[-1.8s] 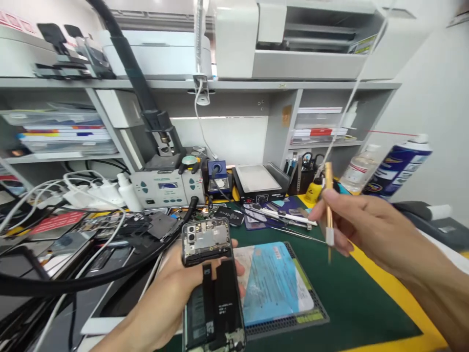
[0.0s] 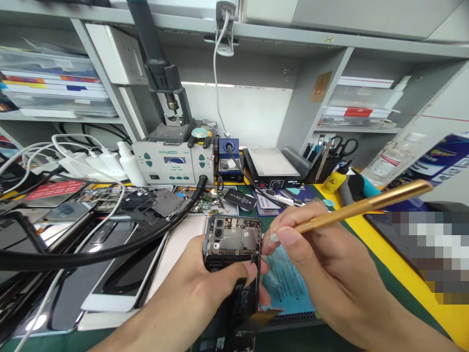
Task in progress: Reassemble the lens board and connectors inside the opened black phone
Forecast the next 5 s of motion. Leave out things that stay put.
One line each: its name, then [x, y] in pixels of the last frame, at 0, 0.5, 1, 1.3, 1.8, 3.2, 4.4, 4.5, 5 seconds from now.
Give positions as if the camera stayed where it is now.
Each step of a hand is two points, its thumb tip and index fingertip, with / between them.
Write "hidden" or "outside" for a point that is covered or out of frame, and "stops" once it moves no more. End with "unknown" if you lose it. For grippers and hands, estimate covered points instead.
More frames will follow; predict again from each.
gold-handled precision knife: [346, 212] [358, 217] [354, 224] [354, 225] [351, 224] [318, 209] [320, 210] [334, 216] [347, 235]
left hand: [261, 261]/[271, 269] [268, 259]/[265, 265] [269, 256]/[271, 262] [270, 258]/[272, 268] [269, 258]/[269, 274] [274, 257]/[272, 269] [262, 259]/[260, 279] stops
right hand: [280, 239]/[271, 248] [288, 225]/[295, 238] [279, 228]/[277, 247] [278, 226]/[277, 245] [277, 226]/[275, 244] [276, 217]/[278, 240] [276, 215]/[276, 236] [277, 221]/[274, 238] [275, 232]/[267, 249]

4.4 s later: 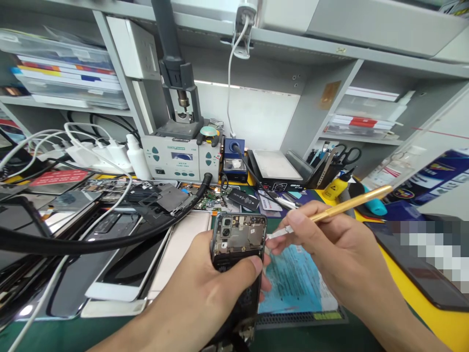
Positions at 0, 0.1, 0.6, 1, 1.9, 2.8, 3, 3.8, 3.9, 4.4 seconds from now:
gold-handled precision knife: [330, 212] [343, 218] [356, 236] [357, 237] [322, 205] [309, 215] [308, 214] [309, 214] [307, 213] [301, 212]
left hand: [270, 256]/[267, 275] [270, 255]/[267, 274] [269, 254]/[266, 272] [270, 254]/[266, 272] [273, 256]/[271, 275] [278, 254]/[273, 286] [279, 254]/[278, 272] [277, 256]/[272, 277] [276, 255]/[271, 278] [274, 260]/[263, 288]
right hand: [286, 215]/[284, 235] [286, 221]/[282, 237] [285, 231]/[276, 247] [284, 231]/[279, 246] [296, 221]/[283, 234] [269, 239]/[274, 246] [268, 238]/[273, 242] [269, 240]/[276, 244] [270, 242]/[277, 244] [266, 245]/[276, 246]

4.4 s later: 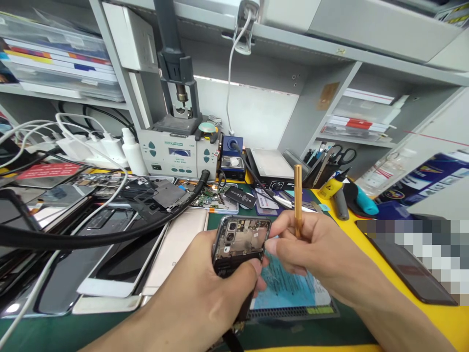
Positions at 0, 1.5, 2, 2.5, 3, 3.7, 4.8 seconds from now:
gold-handled precision knife: [298, 209] [347, 239] [346, 241] [322, 211] [302, 217] stops
left hand: [271, 256]/[260, 282] [267, 251]/[268, 260] [266, 249]/[271, 255] [270, 262]/[269, 261] [268, 260]/[271, 266] [266, 265]/[272, 276] [267, 255]/[269, 276]
right hand: [263, 241]/[273, 242] [289, 230]/[284, 242] [286, 232]/[284, 242] [296, 218]/[284, 238] [267, 235]/[267, 240] [264, 237]/[273, 251] [262, 238]/[270, 247]

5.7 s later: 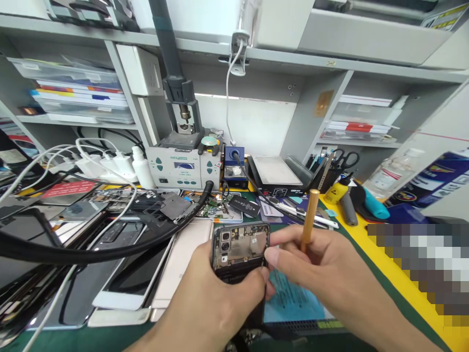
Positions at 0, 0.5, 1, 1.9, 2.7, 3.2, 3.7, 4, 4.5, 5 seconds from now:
opened black phone: [239, 281] [239, 279] [234, 280] [230, 283] [232, 284] [233, 285] [232, 284] [229, 282] [229, 281] [234, 275]
gold-handled precision knife: [308, 229] [302, 225] [364, 226] [329, 250] [329, 232] [324, 226] [323, 227] [325, 229] [338, 225] [294, 226]
left hand: [271, 264]/[274, 270] [271, 258]/[269, 271] [276, 257]/[270, 273] [269, 261]/[274, 282] [268, 262]/[273, 268] [267, 257]/[274, 269] [262, 254]/[272, 265] [266, 247]/[272, 259] [265, 249]/[268, 275] [267, 260]/[269, 270]
right hand: [265, 247]/[269, 252] [262, 245]/[273, 251] [351, 210]/[305, 232] [281, 240]/[279, 250] [284, 229]/[283, 241] [279, 223]/[283, 239] [276, 220]/[282, 241] [279, 222]/[281, 238] [300, 213]/[290, 236] [260, 246]/[262, 248]

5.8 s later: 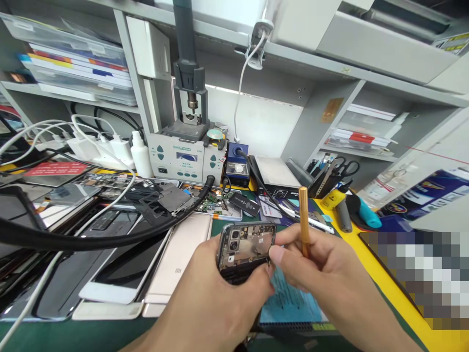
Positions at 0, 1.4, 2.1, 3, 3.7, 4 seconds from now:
gold-handled precision knife: [304, 229] [305, 228] [305, 227] [308, 226] [339, 214] [398, 264]
left hand: [279, 257]/[280, 270] [278, 257]/[273, 280] [281, 262]/[279, 275] [275, 268]/[269, 249] [266, 251]/[272, 248] [272, 249]/[267, 243]
right hand: [269, 243]/[275, 254] [271, 242]/[269, 248] [269, 240]/[275, 253] [270, 245]/[282, 256] [333, 203]/[298, 224] [354, 239]/[315, 237]

